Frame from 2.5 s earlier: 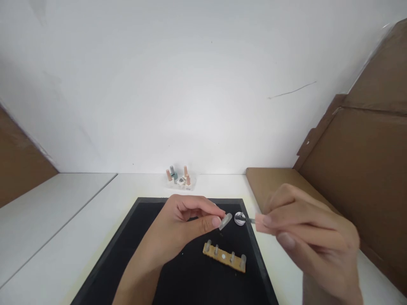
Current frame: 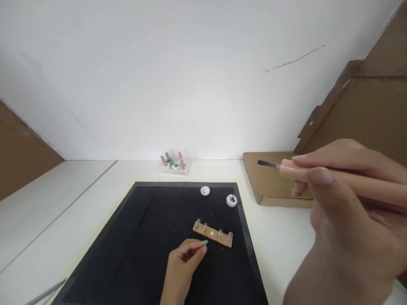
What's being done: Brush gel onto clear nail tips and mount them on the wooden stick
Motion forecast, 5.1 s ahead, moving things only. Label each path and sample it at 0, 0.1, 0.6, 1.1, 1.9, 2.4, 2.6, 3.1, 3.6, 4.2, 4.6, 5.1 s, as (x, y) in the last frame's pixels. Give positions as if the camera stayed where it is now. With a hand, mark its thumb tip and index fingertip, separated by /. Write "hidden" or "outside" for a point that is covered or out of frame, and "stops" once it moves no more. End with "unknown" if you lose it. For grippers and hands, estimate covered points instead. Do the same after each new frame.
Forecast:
peach-handled gel brush: (350, 182) (340, 177) (289, 166) (264, 164) (232, 167) (232, 165) (234, 165) (237, 165) (234, 157) (227, 171) (212, 186) (217, 188)
clear nail tip on metal stand: (204, 243) (206, 241) (213, 231) (210, 230) (210, 232) stops
clear nail tip on metal stand: (220, 233) (220, 233) (220, 233) (220, 233) (220, 233) (220, 235) (220, 236) (219, 244) (217, 207) (195, 172) (199, 176) (202, 177)
left hand: (210, 246)/(207, 245) (213, 240)/(209, 241) (212, 227)/(211, 228) (203, 228)/(208, 226) (196, 238)/(202, 237) (203, 242)/(209, 231) (205, 241)/(212, 233) (201, 241)/(211, 245) (168, 220)/(181, 221) (158, 162)/(161, 160) (136, 172)/(139, 164) (137, 174)/(140, 168)
right hand: (300, 167)/(295, 187) (292, 164)/(287, 182) (261, 154)/(255, 164) (242, 159)/(238, 163) (218, 160)/(211, 173) (218, 159)/(214, 172) (220, 160)/(216, 173) (224, 159)/(218, 172) (216, 150)/(211, 164) (216, 174)/(221, 182) (203, 190)/(207, 188) (209, 194)/(213, 191)

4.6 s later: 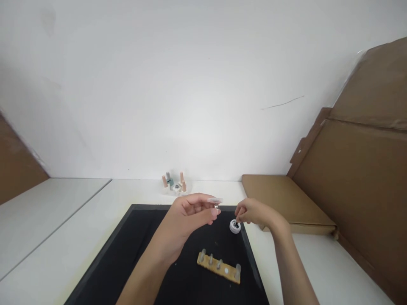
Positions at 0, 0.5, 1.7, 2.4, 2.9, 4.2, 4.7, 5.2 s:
peach-handled gel brush: (240, 214) (243, 216) (243, 218) (262, 199) (267, 209) (285, 219) (274, 219) (278, 220)
clear nail tip on metal stand: (215, 202) (218, 204) (222, 206) (220, 207) (226, 212) stops
left hand: (222, 212)/(222, 204) (225, 213)/(225, 208) (230, 217)/(227, 213) (230, 220)/(226, 216) (234, 226)/(231, 222) (225, 214)/(231, 218) (221, 213)/(231, 214) (216, 211)/(227, 212)
right hand: (233, 219)/(234, 217) (237, 222)/(239, 220) (238, 222)/(239, 219) (259, 200)/(252, 198) (261, 213)/(261, 207) (275, 220)/(274, 214) (263, 219)/(265, 219) (266, 217)/(267, 217)

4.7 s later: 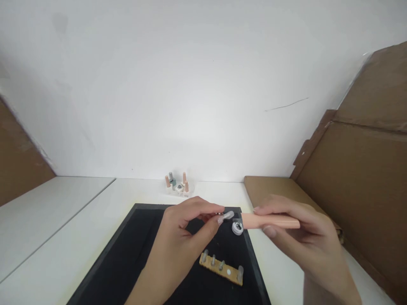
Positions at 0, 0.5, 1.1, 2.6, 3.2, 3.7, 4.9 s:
peach-handled gel brush: (266, 221) (269, 222) (273, 219) (254, 216) (250, 219) (248, 219) (251, 219)
clear nail tip on metal stand: (226, 216) (224, 216) (225, 220) (220, 211) stops
right hand: (257, 221)/(257, 221) (259, 219)/(260, 219) (266, 218)/(264, 217) (247, 214)/(247, 214) (243, 218)/(242, 217) (242, 218)/(241, 217) (246, 218)/(247, 219)

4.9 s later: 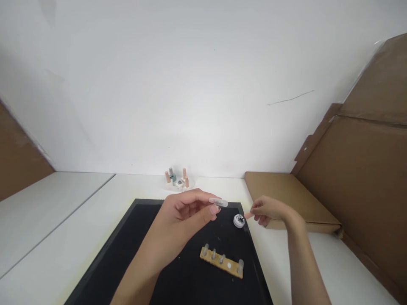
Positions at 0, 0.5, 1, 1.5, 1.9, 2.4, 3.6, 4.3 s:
peach-handled gel brush: (252, 214) (260, 198) (271, 205) (264, 206) (266, 207) (283, 211) (282, 214) (277, 213)
clear nail tip on metal stand: (219, 202) (217, 203) (221, 210) (224, 212) (224, 212) (222, 208) (218, 209) (221, 211)
left hand: (220, 207)/(225, 207) (218, 207)/(222, 212) (218, 211)/(224, 214) (222, 218)/(225, 222) (222, 217)/(224, 219) (218, 212)/(223, 216) (211, 209)/(220, 210) (212, 209)/(223, 210)
right hand: (246, 213)/(247, 214) (263, 199)/(253, 198) (276, 211)/(273, 205) (271, 212)/(265, 216) (272, 216)/(264, 224) (286, 218)/(281, 218) (276, 209)/(277, 211) (274, 221)/(267, 220)

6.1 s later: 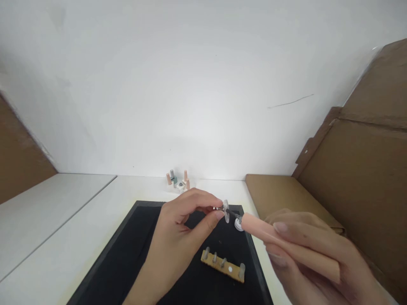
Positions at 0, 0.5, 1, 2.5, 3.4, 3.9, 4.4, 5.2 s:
peach-handled gel brush: (283, 242) (298, 253) (297, 253) (290, 253) (293, 250) (283, 255) (291, 258) (282, 259)
clear nail tip on metal stand: (226, 211) (225, 211) (225, 211) (230, 209) (227, 216) (225, 217) (220, 219) (222, 220)
left hand: (216, 209)/(225, 211) (218, 209)/(224, 211) (218, 211)/(225, 211) (219, 212)/(226, 211) (219, 214)/(224, 212) (224, 214)/(226, 211) (227, 215)/(224, 211) (234, 219)/(229, 213)
right hand: (263, 233)/(273, 234) (281, 240)/(286, 240) (281, 248)/(281, 250) (264, 242)/(266, 260) (280, 255)/(272, 246) (271, 253)/(261, 245) (290, 257)/(272, 243) (260, 261)/(255, 242)

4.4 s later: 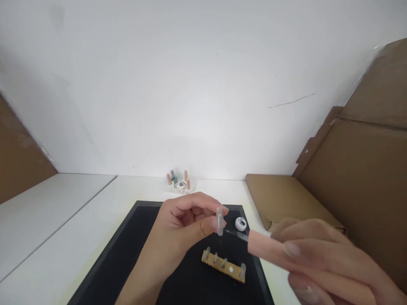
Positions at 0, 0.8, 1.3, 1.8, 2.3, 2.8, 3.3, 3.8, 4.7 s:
peach-handled gel brush: (300, 267) (290, 268) (296, 263) (301, 259) (302, 261) (302, 246) (296, 230) (291, 242) (299, 241)
clear nail tip on metal stand: (220, 221) (223, 223) (219, 212) (232, 221) (229, 215) (221, 219) (221, 218) (231, 222) (231, 235)
left hand: (227, 217)/(225, 213) (236, 222)/(230, 215) (233, 220)/(232, 222) (235, 233)/(238, 242) (228, 223)/(232, 225) (234, 223)/(232, 227) (234, 223)/(233, 231) (241, 222)/(241, 227) (229, 227)/(240, 228)
right hand: (300, 266)/(278, 248) (265, 268)/(260, 249) unknown

